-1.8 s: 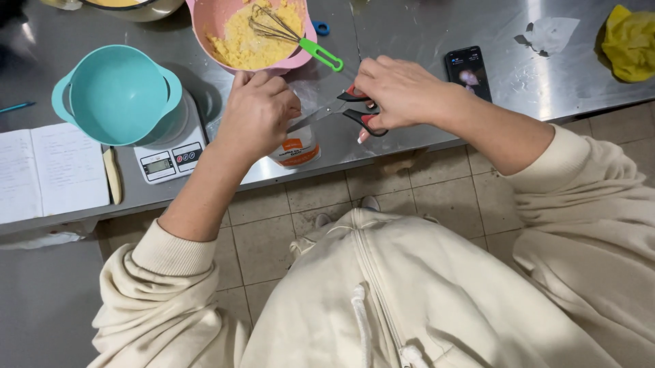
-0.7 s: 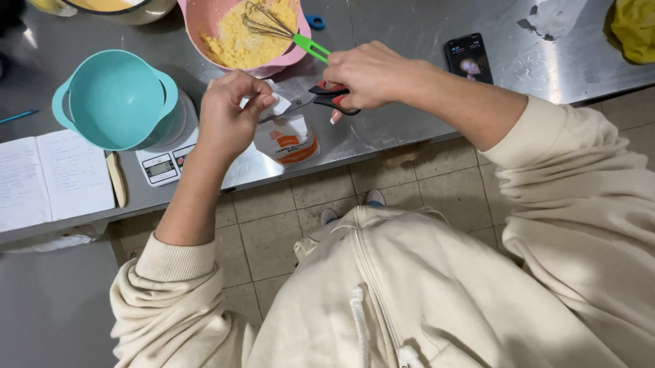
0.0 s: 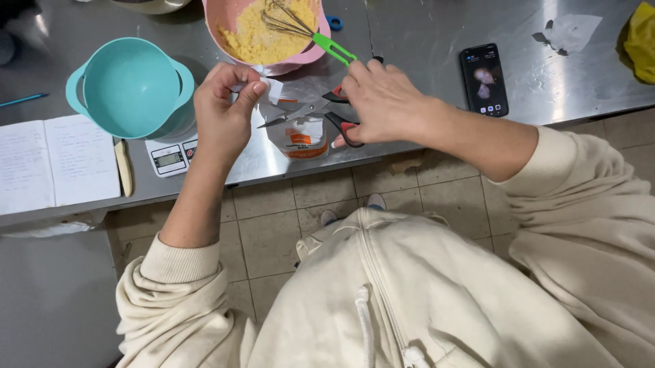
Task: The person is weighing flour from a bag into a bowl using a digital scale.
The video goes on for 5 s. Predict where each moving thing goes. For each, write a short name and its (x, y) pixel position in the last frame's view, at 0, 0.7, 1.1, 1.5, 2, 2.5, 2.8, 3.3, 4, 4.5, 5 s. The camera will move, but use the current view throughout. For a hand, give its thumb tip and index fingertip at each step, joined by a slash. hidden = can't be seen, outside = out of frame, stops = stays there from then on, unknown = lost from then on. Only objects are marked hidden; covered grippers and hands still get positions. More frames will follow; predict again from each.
red and black scissors: (323, 108) (365, 92) (312, 116) (377, 93) hidden hidden hidden hidden (502, 130) hidden hidden
full white and orange flour bag: (300, 127) (309, 120) (353, 115) (353, 115) (353, 115) (353, 115) (353, 115) (353, 115) (353, 115) (353, 115) hidden
white paper scrap from bag top: (268, 89) (250, 69) (238, 78) (168, 263) outside outside outside hidden hidden hidden hidden
left hand: (265, 83)/(256, 86) (244, 65)/(241, 67) (227, 73)/(223, 74) (148, 269)/(148, 265) outside outside outside outside outside (419, 320)/(423, 311) (488, 300)/(469, 286)
right hand: (342, 146)/(354, 92) (378, 122)/(387, 85) (327, 116)/(337, 88) (385, 88)/(398, 88) unknown

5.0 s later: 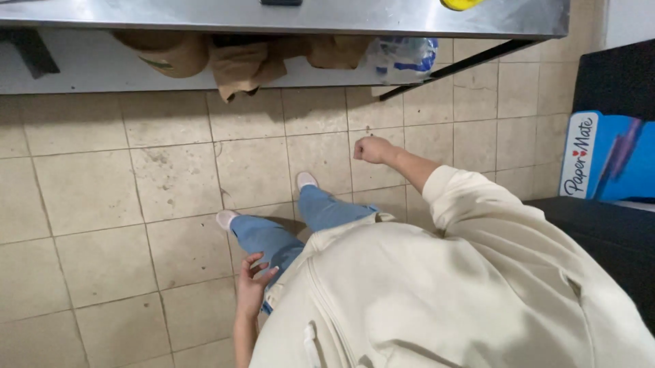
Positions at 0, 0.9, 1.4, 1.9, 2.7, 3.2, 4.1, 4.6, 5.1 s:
crumpled, nearly empty flour bag: hidden hidden hidden hidden (282, 202) (252, 191) (256, 137) (232, 113) (206, 99)
left hand: (274, 273)/(261, 260) (296, 218)/(294, 215) (297, 207)/(295, 205) (286, 202)/(285, 200) (274, 206)/(274, 182) (251, 197)/(248, 178) (206, 166)/(209, 168) (169, 118)/(180, 120) (136, 62)/(131, 67)
right hand: (359, 156)/(357, 157) (350, 76)/(351, 76) outside outside (306, 169)/(304, 179) (289, 156)/(259, 164) (276, 105)/(258, 107) (264, 81)/(246, 83) (269, 80)/(248, 86)

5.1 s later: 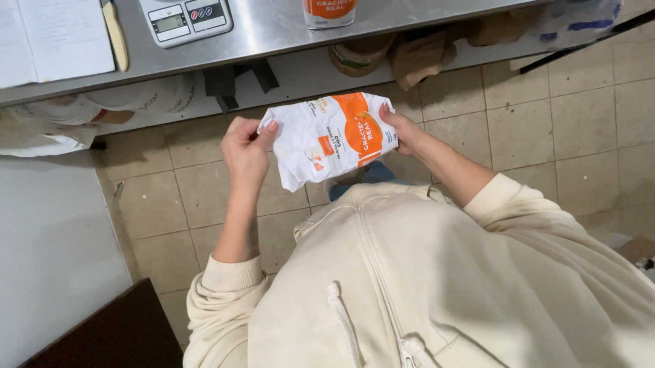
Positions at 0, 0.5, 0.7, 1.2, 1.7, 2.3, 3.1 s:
crumpled, nearly empty flour bag: (327, 138) (347, 140) (348, 144) (377, 180) (389, 181) (377, 144) (292, 132)
left hand: (274, 124)/(271, 128) (279, 140)/(267, 116) (309, 171)/(313, 144) (362, 126)/(355, 131) (367, 155)/(358, 134) (342, 185)/(328, 190) (273, 188)/(229, 207)
right hand: (384, 106)/(362, 113) (388, 99)/(368, 110) (383, 101)/(365, 112) (377, 92)/(351, 113) (349, 126)/(331, 122) (339, 138)/(317, 120) (325, 118)/(294, 137)

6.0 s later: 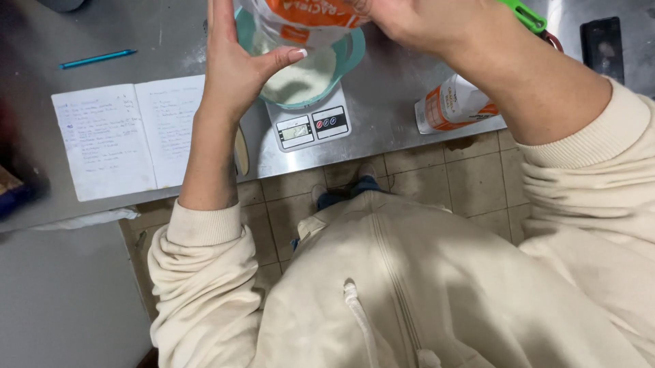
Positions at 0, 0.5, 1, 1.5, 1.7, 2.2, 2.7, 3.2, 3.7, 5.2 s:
full white and orange flour bag: (455, 104) (455, 104) (455, 104) (455, 104) (455, 104) hidden hidden hidden hidden (575, 211)
crumpled, nearly empty flour bag: (305, 20) (319, 98) (330, 156) (338, 201) (330, 262) outside outside outside outside hidden
left hand: (300, 67)/outside (271, 73)/(197, 2) (281, 144)/(248, 104) (381, 263)/(343, 233) (383, 285)/(353, 270) outside outside outside outside (614, 355)/(596, 333)

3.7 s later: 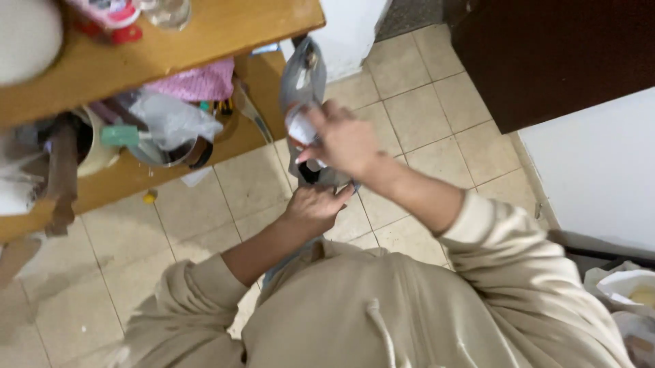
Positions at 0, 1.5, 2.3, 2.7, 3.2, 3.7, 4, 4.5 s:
full white and orange flour bag: hidden (582, 275) (549, 287) (548, 289) outside outside outside outside
left hand: (337, 211)/(349, 186) outside outside outside outside outside outside outside
right hand: (303, 160)/(309, 108) outside (638, 290)/outside (654, 282)/outside outside outside outside outside

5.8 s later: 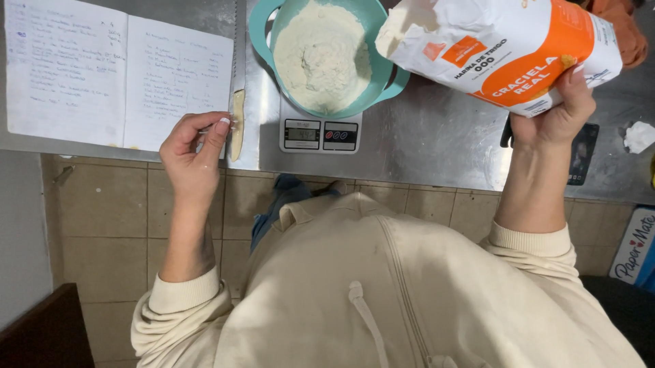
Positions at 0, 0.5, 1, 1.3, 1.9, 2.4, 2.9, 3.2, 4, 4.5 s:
right hand: (578, 74)/(566, 35) (532, 83)/(583, 36) (532, 75)/(584, 25) (536, 74)/(585, 20) (588, 87)/(569, 50) (562, 97)/(573, 58) (551, 88)/(565, 44) (581, 89)/(566, 48) (589, 89)/(564, 49) (588, 91)/(562, 55)

